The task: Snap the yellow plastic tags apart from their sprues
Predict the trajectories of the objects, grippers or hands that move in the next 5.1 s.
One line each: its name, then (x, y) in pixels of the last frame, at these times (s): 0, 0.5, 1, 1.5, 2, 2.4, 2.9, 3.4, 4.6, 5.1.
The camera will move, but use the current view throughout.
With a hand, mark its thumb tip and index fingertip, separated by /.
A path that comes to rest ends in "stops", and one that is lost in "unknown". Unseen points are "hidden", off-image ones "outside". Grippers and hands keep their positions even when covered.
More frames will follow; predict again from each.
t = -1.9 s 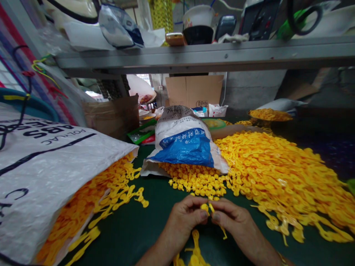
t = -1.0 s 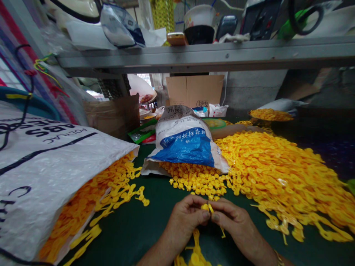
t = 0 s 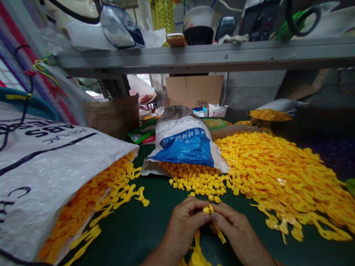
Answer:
yellow plastic arm with pin: (217, 225) (208, 218) (217, 229) (215, 226) (221, 217) (217, 220) (219, 219) (217, 218) (188, 248) (190, 254)
small yellow plastic hub: (207, 211) (204, 211) (208, 214) (208, 209) (215, 204) (213, 203) (216, 208) (214, 207) (176, 249) (185, 259)
yellow plastic link tag: (141, 197) (141, 197) (141, 203) (191, 209) (212, 219) (204, 206) (210, 218) (210, 220) (172, 262) outside
yellow plastic arm with pin: hidden hidden hidden hidden hidden hidden hidden hidden (271, 231) (269, 222)
left hand: (210, 215)/(211, 208) (209, 216)/(212, 210) (138, 204)/(149, 201) (194, 207)/(191, 203) (214, 211)/(210, 208) (204, 206)/(204, 200) (213, 219)/(212, 209) (216, 219)/(221, 209) (184, 221)/(192, 213) (182, 265)/(193, 253)
right hand: (212, 214)/(202, 212) (209, 223)/(198, 211) (210, 214)/(205, 209) (210, 211)/(205, 202) (218, 210)/(213, 202) (213, 206)/(209, 201) (217, 214)/(211, 203) (218, 214)/(210, 203) (278, 239)/(268, 231) (278, 242)/(272, 229)

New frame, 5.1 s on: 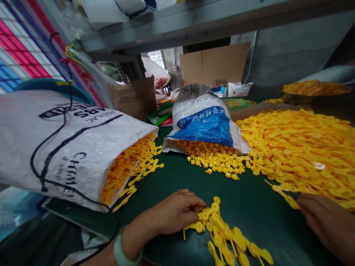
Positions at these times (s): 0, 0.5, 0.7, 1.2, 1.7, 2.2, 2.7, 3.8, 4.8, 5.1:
yellow plastic arm with pin: (207, 213) (201, 187) (200, 188) hidden hidden hidden hidden hidden hidden hidden
small yellow plastic hub: (203, 215) (201, 176) (199, 175) hidden hidden hidden hidden hidden hidden hidden
yellow plastic link tag: (197, 225) (194, 190) (193, 189) hidden hidden hidden hidden hidden hidden hidden
yellow plastic arm with pin: (290, 200) (273, 200) (266, 200) (253, 197) (249, 197) (248, 197) (255, 188) (248, 192) (250, 209) (247, 206)
small yellow plastic hub: (209, 171) (209, 171) (209, 171) (209, 171) (215, 176) (230, 190) (248, 191) (239, 190) (230, 189) (230, 190)
left hand: (200, 218)/(210, 212) (193, 197)/(195, 189) (192, 197)/(194, 189) (206, 177)/(208, 178) (220, 177)/(217, 178) (235, 192)/(238, 194) (243, 199)/(248, 203) (238, 189)/(237, 183) (231, 191)/(230, 185) (231, 191)/(231, 187)

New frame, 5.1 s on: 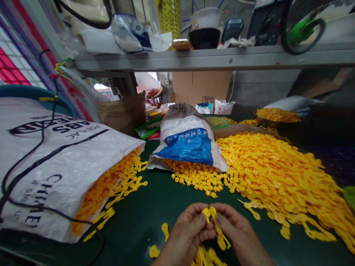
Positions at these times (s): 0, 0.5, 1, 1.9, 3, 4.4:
small yellow plastic hub: (206, 213) (205, 213) (205, 212) (214, 213) (209, 214) (205, 213)
left hand: (206, 214)/(208, 210) (205, 214)/(207, 209) (206, 214)/(206, 209) (216, 217)/(221, 213) (211, 215)/(213, 214) (209, 219)/(208, 209)

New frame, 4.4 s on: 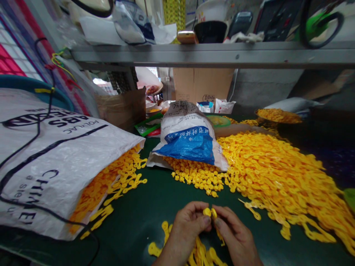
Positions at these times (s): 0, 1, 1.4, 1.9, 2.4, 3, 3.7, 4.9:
yellow plastic arm with pin: (218, 225) (215, 224) (215, 226) hidden hidden (208, 200) (214, 201) (210, 217)
small yellow plastic hub: (207, 212) (211, 217) (211, 217) hidden hidden (207, 188) (213, 190) (210, 208)
yellow plastic link tag: (139, 182) (139, 182) (139, 182) (139, 182) (156, 185) (200, 201) (202, 209) (205, 223)
left hand: (211, 218)/(210, 208) (211, 220)/(220, 215) (211, 221)/(217, 219) (163, 190)/(168, 187) (153, 185)/(156, 188) (197, 190)/(199, 195) (204, 199)/(207, 197) (208, 212)/(210, 203)
right hand: (215, 221)/(210, 210) (216, 228)/(209, 214) (215, 231)/(208, 214) unknown

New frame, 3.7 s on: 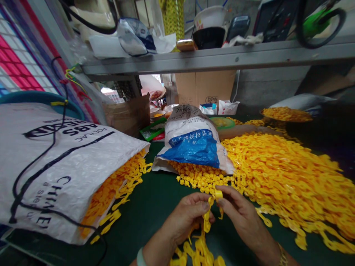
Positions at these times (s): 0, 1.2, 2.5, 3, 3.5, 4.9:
yellow plastic arm with pin: (220, 205) (217, 223) outside outside hidden hidden
small yellow plastic hub: (219, 194) (216, 214) (235, 260) (217, 265) hidden hidden
yellow plastic link tag: (208, 214) (212, 229) outside hidden hidden hidden
yellow plastic link tag: hidden hidden (187, 223) (188, 223) (183, 243) (210, 209)
small yellow plastic hub: hidden hidden (195, 224) (195, 224) (190, 217) hidden
left hand: (210, 204)/(212, 202) (214, 218)/(216, 208) (214, 254)/(225, 243) (180, 230)/(192, 216) (176, 240)/(192, 237) (210, 205)/(204, 198)
right hand: (220, 201)/(215, 190) (220, 222)/(214, 210) unknown

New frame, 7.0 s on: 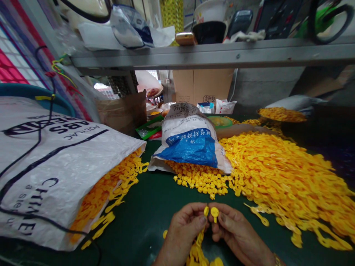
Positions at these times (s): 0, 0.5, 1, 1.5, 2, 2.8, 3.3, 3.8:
yellow plastic link tag: (204, 223) (203, 224) (206, 233) (207, 233) (206, 226) (209, 225) (209, 225) (208, 222)
small yellow plastic hub: (215, 213) (213, 212) (210, 213) (210, 213) (213, 211) (213, 212) (212, 211) (211, 204)
left hand: (208, 218)/(208, 209) (206, 217)/(206, 208) (206, 211)/(211, 208) (207, 212)/(211, 209) (206, 212)/(207, 210) (211, 220)/(212, 213) (213, 221)/(211, 209) (210, 210)/(209, 197)
right hand: (217, 216)/(210, 208) (213, 216)/(208, 210) (210, 219)/(205, 215) (209, 219)/(205, 215) (215, 216)/(210, 210) (214, 218)/(209, 213) (217, 218)/(210, 210) (237, 214)/(231, 208)

